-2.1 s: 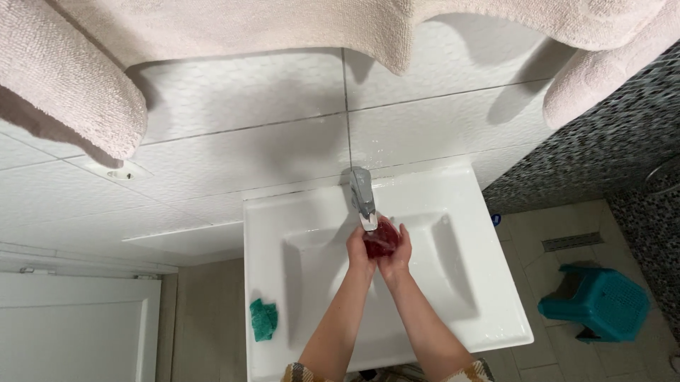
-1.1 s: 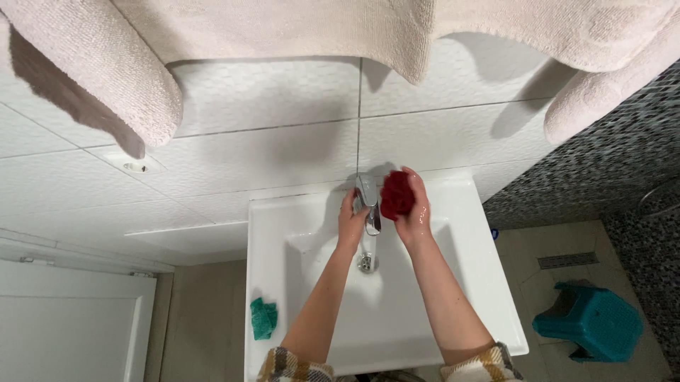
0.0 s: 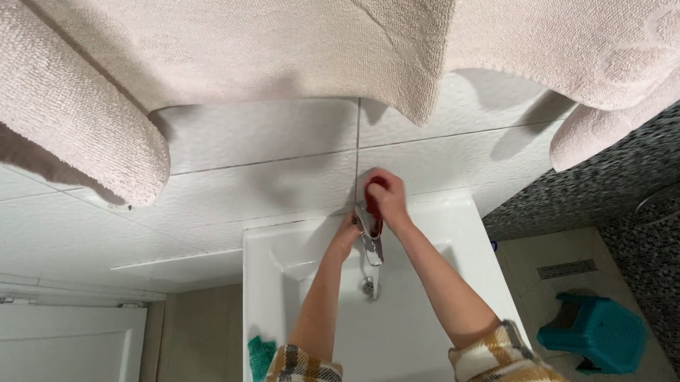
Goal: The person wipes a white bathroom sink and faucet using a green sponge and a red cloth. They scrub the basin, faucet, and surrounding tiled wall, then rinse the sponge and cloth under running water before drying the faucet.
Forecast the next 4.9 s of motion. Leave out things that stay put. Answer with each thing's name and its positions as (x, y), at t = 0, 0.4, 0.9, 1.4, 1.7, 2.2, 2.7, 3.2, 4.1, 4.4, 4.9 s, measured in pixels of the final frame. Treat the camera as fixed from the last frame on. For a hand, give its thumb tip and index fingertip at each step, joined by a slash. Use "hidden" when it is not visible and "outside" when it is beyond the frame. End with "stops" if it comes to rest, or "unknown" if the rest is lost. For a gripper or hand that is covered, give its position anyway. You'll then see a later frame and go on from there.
red cloth: (374, 197) (396, 258) (380, 272) (380, 277) (384, 277) (375, 236) (381, 227) (378, 272) (399, 220) (357, 205) (354, 176)
left hand: (377, 226)/(370, 208) (379, 225)/(360, 204) (373, 250)/(362, 240) (368, 253)/(364, 242) (361, 255)/(362, 243) (364, 238)/(363, 241) (365, 232)/(374, 239) (366, 246)/(367, 243) (378, 225)/(355, 200) (379, 209)/(367, 193) (379, 224)/(374, 208)
right hand: (368, 189)/(363, 183) (404, 237)/(398, 238) (393, 253)/(381, 251) (390, 254)/(378, 253) (392, 251)/(383, 253) (362, 242)/(385, 216) (367, 237)/(376, 221) (394, 249)/(378, 246) (400, 203)/(400, 201) (348, 207)/(345, 183) (336, 180)/(339, 176)

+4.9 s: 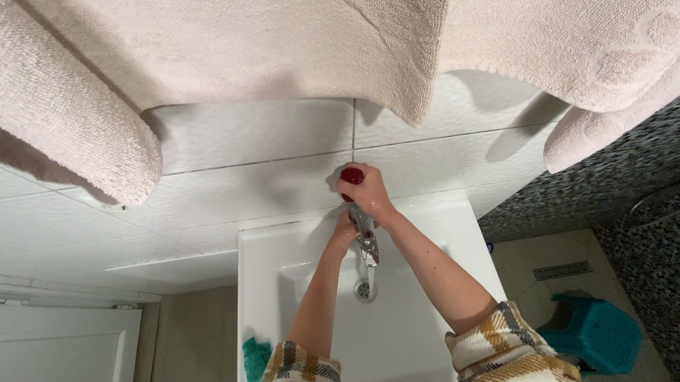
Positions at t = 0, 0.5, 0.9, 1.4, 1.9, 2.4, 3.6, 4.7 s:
red cloth: (351, 180) (400, 220) (375, 278) (366, 279) (394, 265) (367, 219) (377, 237) (372, 277)
left hand: (376, 229)/(371, 212) (376, 230)/(367, 210) (375, 240)/(347, 214) (367, 245)/(344, 228) (373, 237)/(352, 214) (389, 234)/(352, 208) (390, 258)/(365, 237) (366, 242)/(368, 224)
right hand: (333, 184)/(336, 181) (397, 193)/(393, 206) (390, 254)/(377, 254) (385, 258)/(369, 258) (411, 245)/(398, 246) (349, 217)/(359, 202) (359, 237)/(373, 244) (381, 254)/(374, 260)

